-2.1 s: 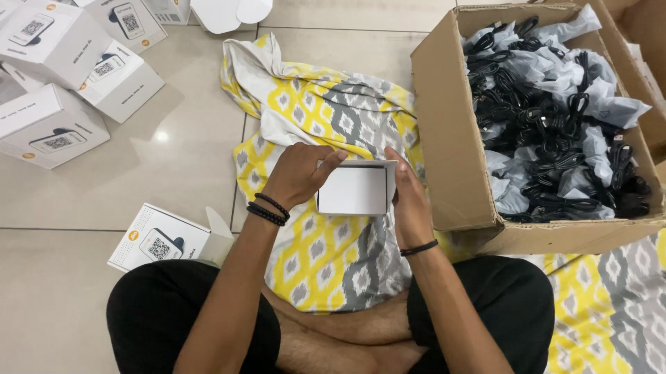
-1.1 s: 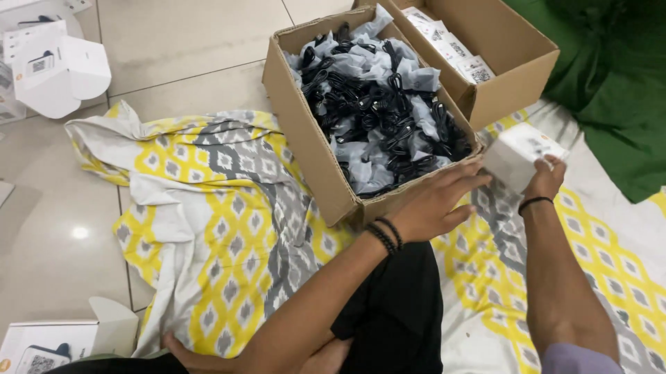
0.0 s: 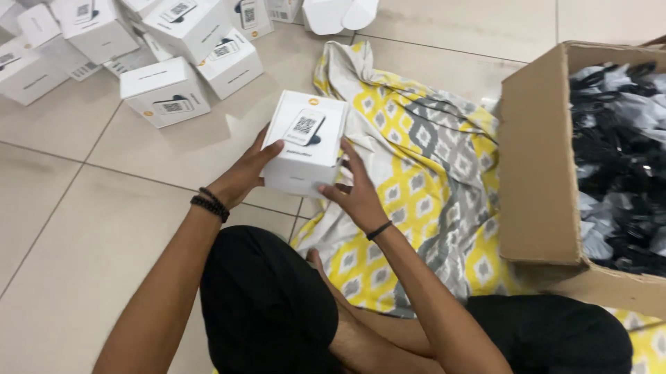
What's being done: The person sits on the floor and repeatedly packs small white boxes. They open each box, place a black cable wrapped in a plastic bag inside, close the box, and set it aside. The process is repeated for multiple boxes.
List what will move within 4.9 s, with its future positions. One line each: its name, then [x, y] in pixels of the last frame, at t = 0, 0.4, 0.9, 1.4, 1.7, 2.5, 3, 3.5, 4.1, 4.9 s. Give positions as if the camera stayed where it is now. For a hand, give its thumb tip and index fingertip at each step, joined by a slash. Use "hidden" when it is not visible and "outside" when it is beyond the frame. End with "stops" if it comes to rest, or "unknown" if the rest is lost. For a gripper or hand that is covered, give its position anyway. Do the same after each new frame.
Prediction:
white product box with QR picture: [304, 142] [433, 193] [438, 198] [423, 210] stops
white folded cardboard insert: hidden hidden hidden [428, 208] [427, 206] [338, 168] stops
coiled black cable: hidden hidden hidden hidden hidden [651, 224] outside [478, 228] hidden hidden
black item in translucent plastic bag: hidden hidden hidden hidden hidden hidden outside [511, 156] [418, 207] [418, 213]
left hand: [280, 142]/[274, 125] [414, 236]/[399, 171] [428, 211]/[424, 206] [436, 184]/[441, 178] [417, 211]/[426, 187] [406, 181]/[409, 157] outside [512, 136]/[502, 134] [411, 190]/[410, 200] [412, 196]/[412, 183]
right hand: [317, 190]/[338, 143] [444, 222]/[460, 208] [440, 243]/[444, 222] [412, 253]/[418, 232] [413, 255]/[419, 233] [646, 217]/[635, 212] outside [474, 238]/[476, 219] [416, 223]/[438, 183] [422, 216]/[418, 231]

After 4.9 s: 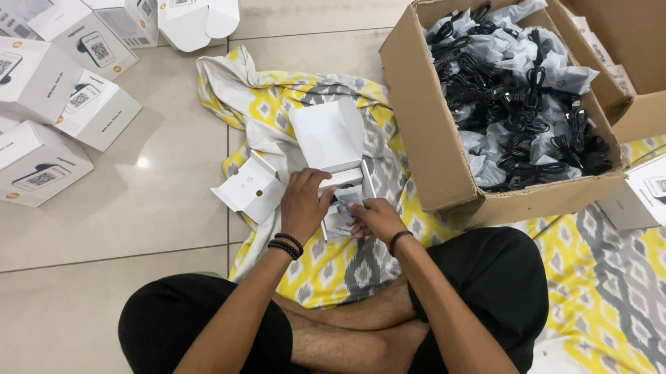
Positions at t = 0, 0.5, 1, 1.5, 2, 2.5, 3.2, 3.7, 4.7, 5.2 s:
white product box with QR picture: [344, 202] [344, 204] [343, 207] [340, 211] [329, 219] [329, 219] [347, 197] stops
white folded cardboard insert: [250, 188] [250, 188] [250, 188] [250, 188] [248, 192] [312, 173] [346, 195] stops
left hand: [332, 190]/[328, 178] [328, 211]/[323, 184] [329, 213]/[322, 184] [331, 217]/[323, 185] [303, 196]/[278, 167] [289, 213]/[265, 188] [336, 222]/[317, 197] [363, 219]/[360, 177] [349, 200]/[358, 168] [355, 225]/[354, 191]
right hand: [350, 204]/[353, 218] [346, 192]/[348, 205] [347, 192]/[351, 203] [348, 191]/[352, 201] [331, 184]/[338, 180] [343, 176]/[348, 157] [375, 205]/[378, 182] [381, 219]/[375, 178] [380, 223]/[376, 180] [376, 219]/[375, 177]

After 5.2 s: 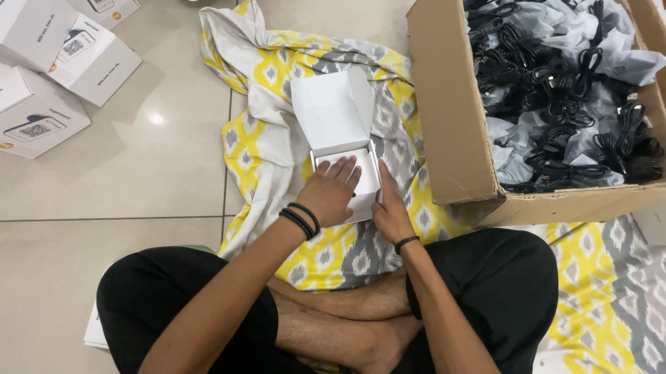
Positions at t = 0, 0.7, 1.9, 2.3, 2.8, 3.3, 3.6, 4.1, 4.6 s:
white product box with QR picture: [346, 182] [348, 178] [350, 170] [353, 195] [356, 207] [352, 204] [351, 212] [352, 219] [348, 205]
left hand: [355, 211]/[358, 175] [346, 176]/[357, 146] [284, 126]/[320, 117] [335, 184]/[311, 165] [326, 204]/[331, 186] [337, 218]/[312, 201] [304, 213]/[309, 176] [301, 209]/[308, 182] [322, 201]/[317, 182]
right hand: [378, 207]/[383, 162] [374, 208]/[385, 164] [426, 120]/[381, 117] [380, 189]/[385, 167] [403, 187]/[392, 171] [376, 201]/[386, 180] [427, 201]/[396, 174] [411, 203]/[398, 178] [381, 202]/[385, 174]

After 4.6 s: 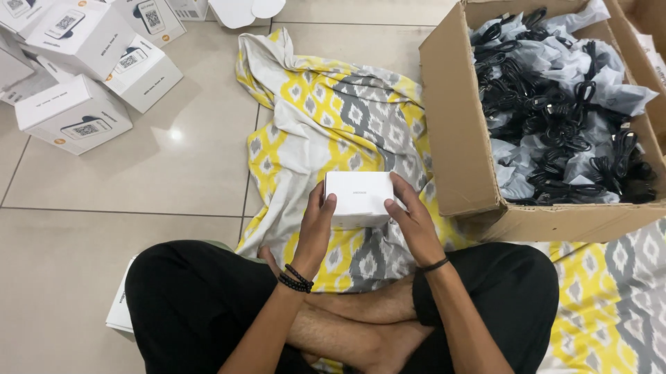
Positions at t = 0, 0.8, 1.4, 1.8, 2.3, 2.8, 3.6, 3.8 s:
white product box with QR picture: [359, 198] [456, 180] outside outside outside outside stops
white product box with QR picture: [120, 303] [120, 303] [120, 303] [120, 303] [153, 165] [371, 203] [354, 186] [353, 188]
left hand: [334, 197]/[329, 183] [446, 233]/[430, 182] [557, 269]/[579, 234] [84, 352]/[56, 351] [118, 175]/[77, 138] [350, 169]/[349, 133] [330, 91]/[334, 69] [367, 150]/[364, 148]
right hand: [388, 202]/[392, 178] [529, 238]/[540, 190] outside [229, 209]/[221, 203] [219, 170]/[219, 149] [406, 202]/[404, 192] [356, 227]/[348, 204] [356, 230]/[353, 216]

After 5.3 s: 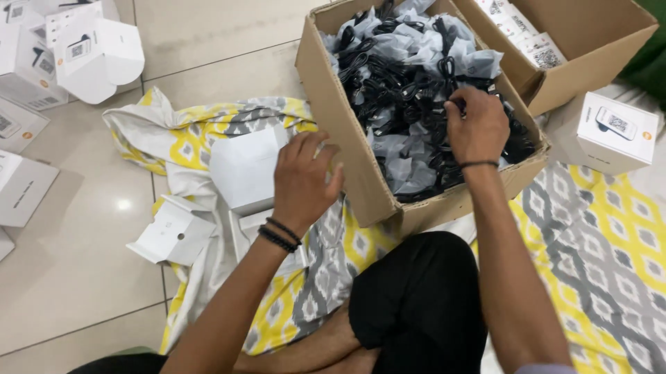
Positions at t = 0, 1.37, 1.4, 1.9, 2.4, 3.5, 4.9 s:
coiled black cable: [454, 91] [253, 239] [250, 244] [249, 243] [248, 241] hidden hidden
black item in translucent plastic bag: hidden [225, 246] [225, 245] [263, 249] [253, 261] [281, 240] [272, 241]
left hand: [335, 166]/[331, 149] [208, 239]/[208, 233] [208, 242]/[208, 236] [232, 245]/[233, 235] [236, 248]/[236, 247] [248, 264]/[247, 238] [168, 261]/[142, 252]
right hand: [444, 107]/[455, 102] [265, 232]/[265, 216] [264, 233]/[262, 215] [275, 247]/[277, 234] [264, 277]/[259, 254] [279, 235]/[284, 238] [193, 231]/[189, 206]

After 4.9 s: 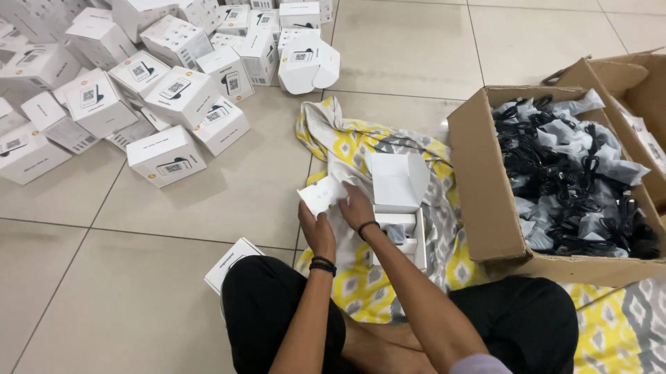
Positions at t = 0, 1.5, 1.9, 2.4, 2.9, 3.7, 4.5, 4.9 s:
white product box with QR picture: [398, 235] [392, 233] [393, 223] [393, 241] [412, 231] [411, 241] outside outside
white folded cardboard insert: [324, 194] [396, 221] [395, 213] hidden hidden hidden hidden hidden
left hand: [323, 213]/[304, 199] [390, 206]/[361, 181] [355, 176]/[372, 176] [379, 229]/[364, 214] [382, 218]/[385, 202] [381, 224]/[383, 211] outside outside
right hand: [340, 201]/[345, 182] [415, 217]/[427, 205] [457, 181]/[419, 182] [412, 234]/[412, 221] [463, 234]/[439, 218] [453, 237]/[442, 230] outside outside

